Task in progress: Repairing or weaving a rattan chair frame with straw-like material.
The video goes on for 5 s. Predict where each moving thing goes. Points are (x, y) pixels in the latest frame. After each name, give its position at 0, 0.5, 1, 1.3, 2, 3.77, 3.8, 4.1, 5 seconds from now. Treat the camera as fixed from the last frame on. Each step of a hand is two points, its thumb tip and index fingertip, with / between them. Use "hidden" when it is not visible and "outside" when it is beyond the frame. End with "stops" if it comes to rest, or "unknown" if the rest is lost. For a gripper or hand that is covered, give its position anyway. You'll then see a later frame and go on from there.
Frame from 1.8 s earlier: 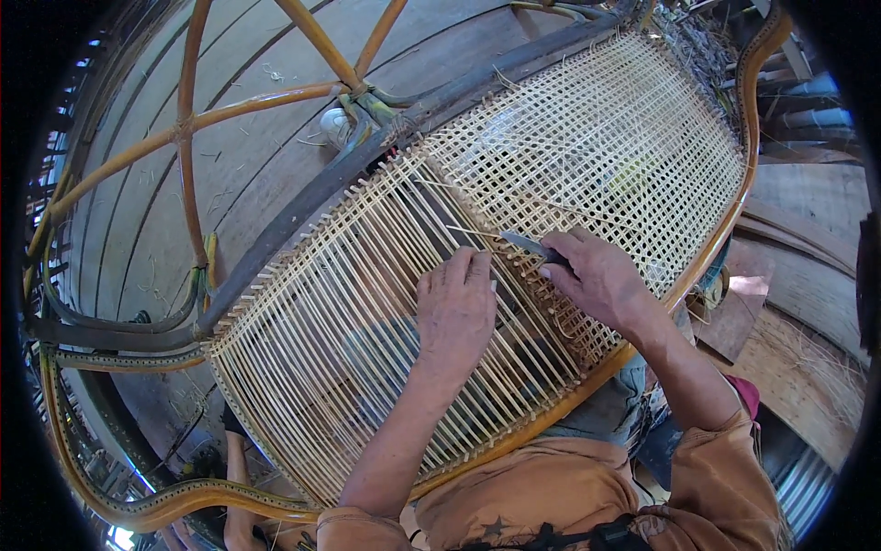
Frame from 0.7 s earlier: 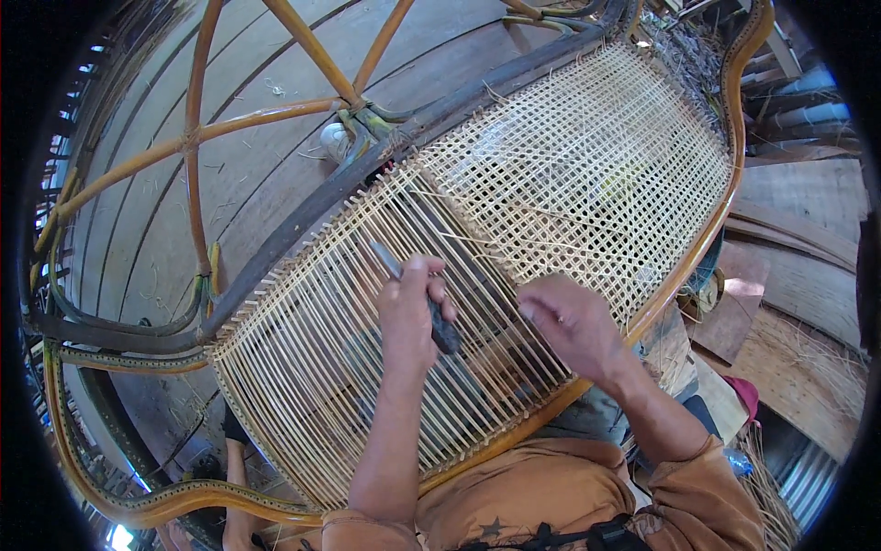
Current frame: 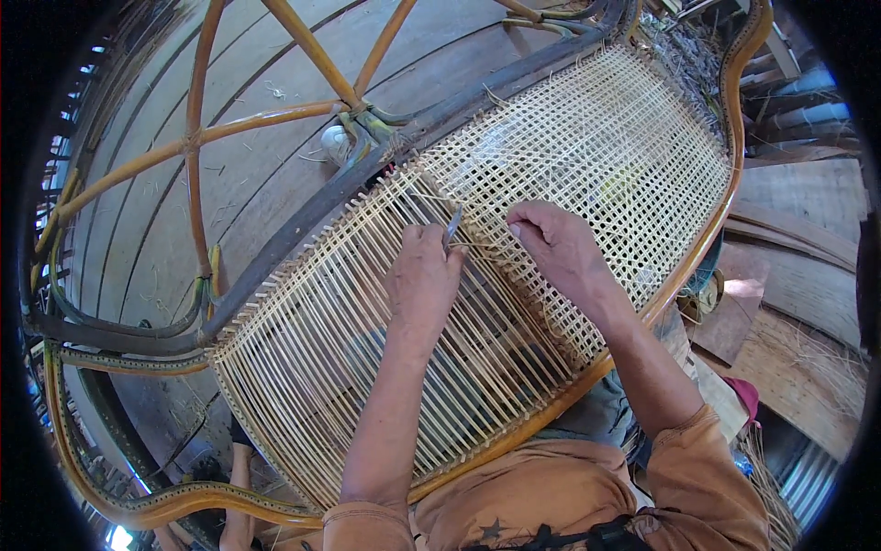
small knife with black handle: (447, 238) (452, 232) (443, 225) (448, 222) (409, 219) (410, 297) (412, 299) (418, 298) (401, 300)
metal pliers: hidden hidden (658, 402) (647, 403) hidden (522, 240) (525, 240) (514, 239) (475, 226)
loose rattan strand: (485, 245) (485, 241) (490, 226) (478, 222) (478, 222) (478, 222) (478, 222) (478, 214) (482, 222)
left hand: (459, 247)/(444, 241) (458, 236)/(448, 228) (463, 227)/(442, 232) (465, 227)/(443, 229) (425, 236)/(414, 225) (427, 264)/(434, 263) (428, 262)/(436, 261) (433, 259)/(443, 259) (409, 258)/(422, 255)
right hand: (520, 228)/(516, 219) (512, 231)/(511, 224) (667, 361)/(667, 356) (626, 412)/(632, 403) (598, 441)/(597, 430) (550, 253)/(561, 227) (550, 253)/(562, 227) (530, 244)/(556, 225) (513, 212)/(518, 205)

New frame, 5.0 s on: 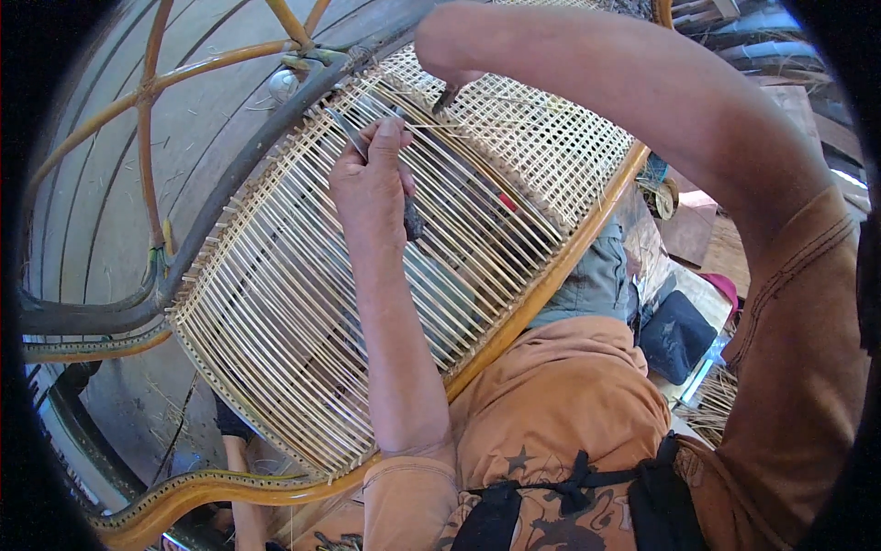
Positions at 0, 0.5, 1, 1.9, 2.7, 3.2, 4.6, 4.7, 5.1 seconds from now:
small knife with black handle: (381, 174) (381, 190) (391, 190) (379, 199) (391, 195) (391, 184) (406, 125) (407, 134) (405, 144)
metal pliers: (449, 94) (669, 69) (652, 294) (587, 170) (477, 112) (493, 97) (480, 108) (476, 109) (471, 101)
loose rattan strand: (440, 127) (447, 135) (447, 135) (447, 135) (447, 135) (447, 135) (457, 129) (457, 135) (454, 141)
left hand: (389, 123)/(398, 128) (394, 130)/(399, 135) (404, 137)/(407, 143) (381, 153)/(390, 155) (398, 149)/(409, 152) (406, 137)/(412, 143) (423, 118)/(422, 130) (419, 127)/(421, 140) (420, 136)/(416, 146)
right hand: (479, 89)/(481, 88) (702, 118)/(697, 106) (653, 312)/(656, 305) (604, 184)/(605, 175) (506, 119)/(502, 98) (541, 108)/(534, 97) (514, 118)/(503, 91) (507, 113)/(496, 87) (505, 102)/(503, 97)

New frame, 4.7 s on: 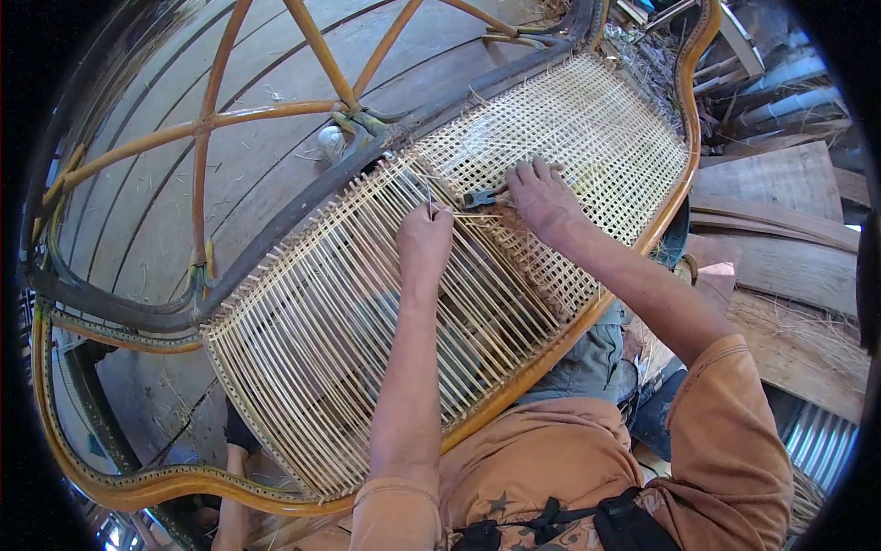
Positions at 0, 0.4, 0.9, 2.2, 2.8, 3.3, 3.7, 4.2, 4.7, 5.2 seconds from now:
small knife with black handle: (431, 214) (428, 221) (410, 221) (415, 208) (438, 206) (444, 203) (433, 206) (464, 213) (484, 216) (512, 200)
metal pliers: (493, 196) (488, 191) (591, 201) hidden hidden hidden hidden hidden hidden hidden
loose rattan strand: (478, 215) (475, 220) (467, 217) (461, 215) (463, 224) (492, 220) (470, 223) (506, 193) (525, 202) (544, 225)
left hand: (442, 208)/(443, 220) (442, 217)/(439, 223) (430, 208)/(431, 216) (439, 201)/(423, 194) (453, 211)/(438, 217) (461, 222)/(439, 219) (451, 217)/(430, 216) (471, 215)/(452, 224) (505, 215)/(490, 217) (528, 210)/(520, 209)
right hand: (523, 198)/(515, 172) (520, 190)/(520, 184) (629, 220)/(634, 214) (520, 211)/(513, 205) (500, 239)/(475, 224) (529, 191)/(518, 185) (508, 212)/(499, 203) (542, 187)/(537, 197) (557, 223)/(559, 228) (551, 234)/(556, 243)

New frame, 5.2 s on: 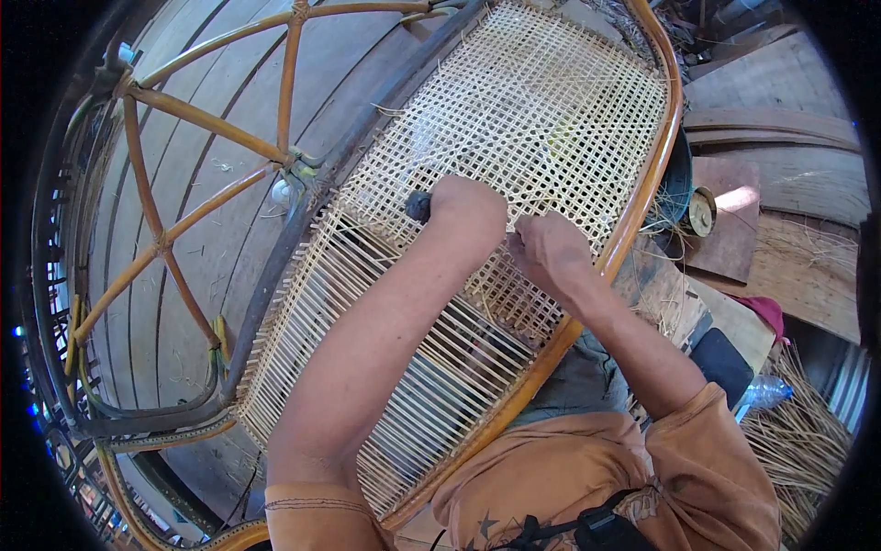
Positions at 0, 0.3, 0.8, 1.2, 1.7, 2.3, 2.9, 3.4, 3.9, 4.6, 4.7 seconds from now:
small knife with black handle: (458, 218) (440, 223) (417, 229) (443, 215) (450, 220) (411, 217) (380, 253) (333, 284) (404, 251) (435, 214) (439, 213)
loose rattan strand: (515, 220) (499, 217) (489, 208) (488, 208) (487, 208) (485, 208) (472, 208) (434, 247) (470, 238) hidden hidden
left hand: (479, 224)/(472, 223) (475, 230)/(458, 227) (443, 227)/(432, 227) (465, 225)/(461, 225) (468, 232)/(465, 232) (455, 230)/(438, 226) (415, 239)/(399, 246) (356, 260)/(344, 271) (439, 247)/(421, 252) (457, 230)/(454, 228) (459, 233)/(456, 230)
right hand: (514, 242)/(525, 247) (512, 234)/(520, 238) (497, 245)/(511, 255) (503, 254)/(516, 253) (501, 252)/(512, 252) (496, 240)/(500, 233) (517, 235)/(524, 234) (503, 218)/(516, 219) (477, 241)/(492, 242) (492, 248)/(504, 248) (489, 247)/(503, 248)

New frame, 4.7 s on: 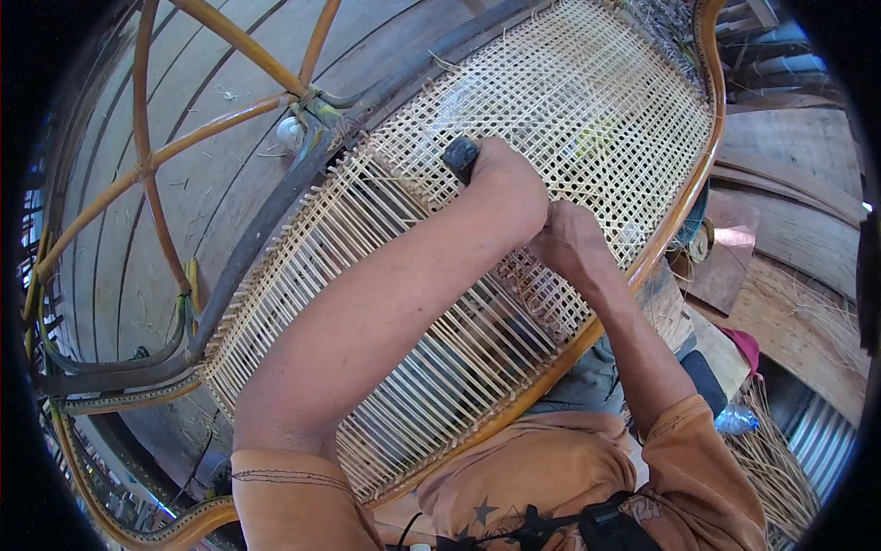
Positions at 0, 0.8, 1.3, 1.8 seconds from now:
small knife with black handle: (486, 182) (330, 194) (426, 192) (457, 180)
loose rattan strand: hidden (472, 209) (502, 211) hidden
left hand: (506, 208)/(499, 205) (397, 195)/(360, 194) (468, 204)/(452, 202) (482, 204)/(477, 199)
right hand: (528, 230)/(538, 234) (516, 215)/(520, 210) (512, 217)/(525, 223) (521, 226)/(526, 231)

